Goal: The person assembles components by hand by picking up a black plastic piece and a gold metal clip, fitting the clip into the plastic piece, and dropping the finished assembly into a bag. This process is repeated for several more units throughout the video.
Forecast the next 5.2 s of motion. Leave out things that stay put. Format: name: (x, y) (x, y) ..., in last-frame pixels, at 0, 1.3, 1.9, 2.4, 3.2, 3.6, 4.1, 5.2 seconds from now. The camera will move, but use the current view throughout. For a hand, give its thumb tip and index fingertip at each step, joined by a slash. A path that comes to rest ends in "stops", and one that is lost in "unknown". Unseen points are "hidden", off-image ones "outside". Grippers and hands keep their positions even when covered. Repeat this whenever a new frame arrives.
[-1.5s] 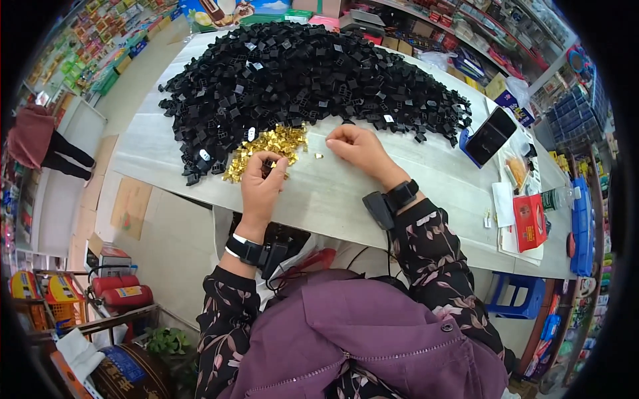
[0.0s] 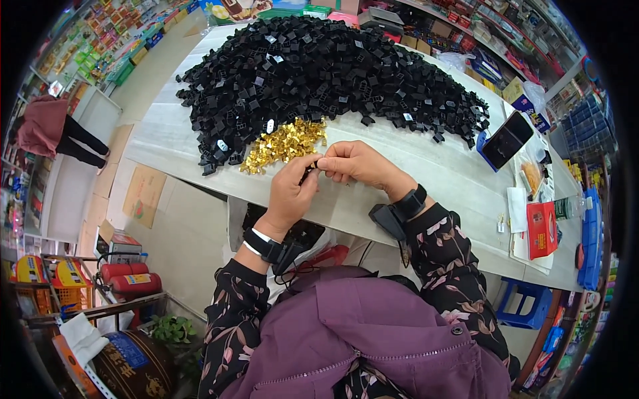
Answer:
black plastic piece: hidden (273, 121) (313, 153) (312, 160) stops
left hand: (316, 172)/(320, 159) (266, 124)/(270, 118) (310, 159)/(308, 153) (318, 164)/(320, 151) (317, 169)/(320, 155) (315, 166)/(318, 152) (317, 170)/(320, 155) (316, 169)/(320, 157)
right hand: (321, 162)/(326, 168) (320, 162)/(322, 157) (326, 151)/(328, 150) (328, 152)/(327, 158) (321, 160)/(327, 164) (327, 155)/(328, 161) (327, 158)/(328, 163) (326, 161)/(329, 167)

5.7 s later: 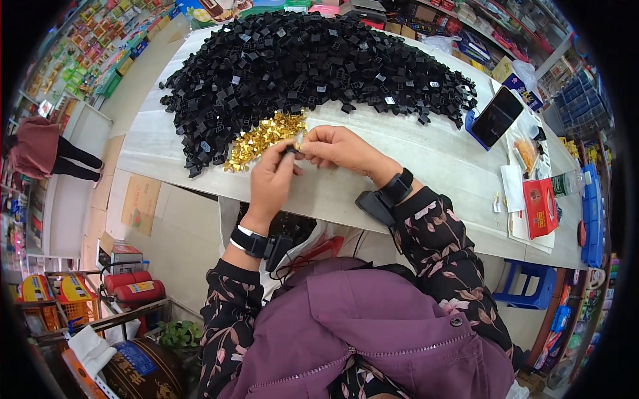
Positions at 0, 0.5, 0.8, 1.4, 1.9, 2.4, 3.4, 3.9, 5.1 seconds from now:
black plastic piece: (291, 150) (265, 149) (268, 148) (277, 146) (288, 150) (288, 151) (293, 153) (293, 157) hidden
gold metal clip: hidden hidden hidden (305, 140) (297, 148) (295, 147) (299, 149) (297, 154) hidden
left hand: (291, 156)/(293, 145) (277, 148)/(274, 142) (273, 148)/(274, 139) (279, 150)/(280, 138) (292, 154)/(293, 145) (295, 154)/(297, 144) (298, 159)/(300, 146) (297, 162)/(301, 148) (220, 162)/(215, 153)
right hand: (304, 148)/(307, 153) (301, 159)/(306, 147) (302, 155)/(309, 146) (311, 141)/(313, 138) (306, 146)/(302, 142) (301, 149)/(299, 145) (304, 144)/(301, 143) (302, 151)/(306, 158) (316, 144)/(317, 143)

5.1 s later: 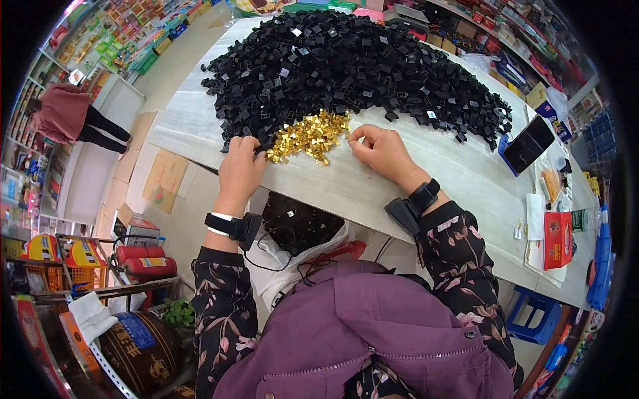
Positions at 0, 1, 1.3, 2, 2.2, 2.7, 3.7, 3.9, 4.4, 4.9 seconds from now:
black plastic piece: (258, 150) (333, 152) (333, 156) (321, 151) (325, 153) (335, 154) (325, 152) hidden hidden hidden
gold metal clip: (348, 140) (341, 154) (340, 155) hidden hidden hidden hidden hidden hidden hidden
gold metal clip: hidden hidden hidden hidden (355, 152) (344, 149) (333, 149) hidden hidden hidden
left hand: (260, 150)/(255, 141) (336, 161)/(338, 147) (335, 161)/(337, 148) (330, 153)/(327, 141) (334, 155)/(332, 140) (336, 160)/(339, 147) (327, 156)/(331, 148) (278, 138)/(286, 137) (269, 144)/(267, 136) (268, 145)/(264, 137)
right hand: (357, 147)/(357, 146) (346, 148)/(346, 154) (345, 151)/(346, 158) (356, 154)/(360, 146) (357, 153)/(361, 146) (349, 143)/(349, 151) (344, 147)/(346, 151) (352, 140)/(354, 135) stops

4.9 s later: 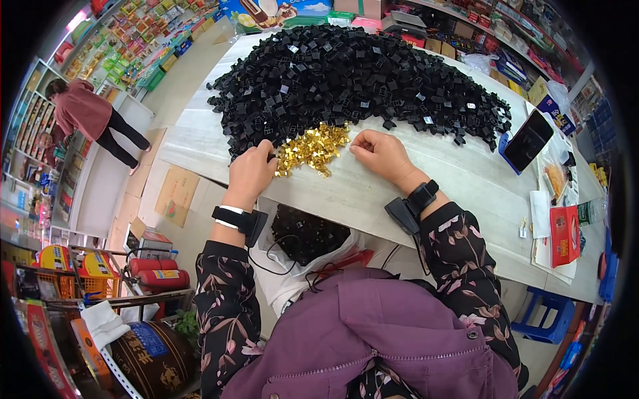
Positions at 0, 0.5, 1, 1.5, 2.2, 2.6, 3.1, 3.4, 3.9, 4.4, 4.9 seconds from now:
black plastic piece: (272, 156) (306, 160) (324, 167) (332, 172) (305, 163) (313, 166) (325, 167) (325, 168) (319, 168) hidden hidden
gold metal clip: (350, 148) (334, 157) (333, 165) (337, 171) hidden hidden hidden hidden hidden hidden hidden
left hand: (272, 159)/(268, 152) (309, 166)/(308, 154) (330, 173)/(330, 161) (332, 177)/(335, 164) (318, 165)/(313, 160) (323, 170)/(317, 152) (329, 172)/(328, 158) (331, 175)/(331, 161) (323, 172)/(326, 161) (267, 134)/(262, 131) (271, 135)/(264, 127)
right hand: (355, 150)/(359, 146) (341, 154)/(339, 155) (338, 161)/(338, 166) (339, 169)/(346, 175) (346, 161)/(349, 157) (345, 162)/(351, 158) (335, 164)/(332, 158) (338, 165)/(340, 166) (331, 166)/(334, 172) (332, 177)/(334, 172) (336, 165)/(338, 163)

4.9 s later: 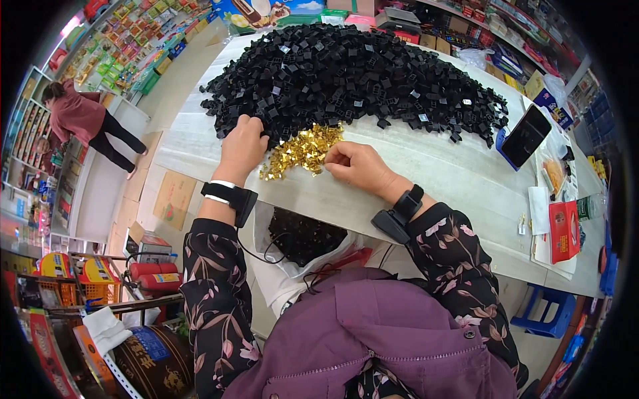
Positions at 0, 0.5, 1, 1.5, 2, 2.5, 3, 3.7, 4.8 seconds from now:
black plastic piece: (263, 133) (310, 176) (313, 178) (308, 180) (288, 170) (290, 166) (295, 168) (299, 167) (313, 175)
left hand: (264, 137)/(257, 129) (315, 178)/(313, 170) (319, 180)/(322, 168) (314, 181)/(315, 167) (302, 168)/(299, 156) (300, 166)/(297, 151) (301, 168)/(299, 158) (305, 169)/(307, 159) (318, 183)/(319, 170)
right hand: (330, 165)/(332, 164) (324, 171)/(319, 167) (325, 170)/(324, 169) (317, 173)/(324, 177) (323, 173)/(325, 165) (324, 174)/(326, 167) (327, 174)/(330, 169) (333, 172)/(333, 167) (326, 171)/(324, 170)

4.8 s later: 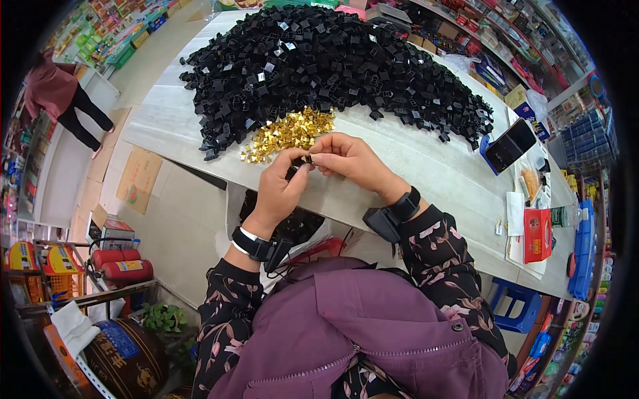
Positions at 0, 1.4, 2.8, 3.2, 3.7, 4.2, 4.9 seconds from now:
black plastic piece: hidden hidden (317, 151) (321, 154) (316, 158) (276, 145) (299, 152)
left hand: (305, 169)/(307, 156) (254, 126)/(252, 124) (323, 154)/(325, 144) (324, 159)/(326, 146) (319, 165)/(320, 153) (284, 144)/(283, 133) (309, 156)/(308, 141)
right hand: (316, 157)/(313, 156) (328, 153)/(334, 150) (335, 144)/(331, 142) (333, 146)/(331, 146) (322, 154)/(331, 165) (330, 141)/(331, 145) (327, 146)/(329, 144)

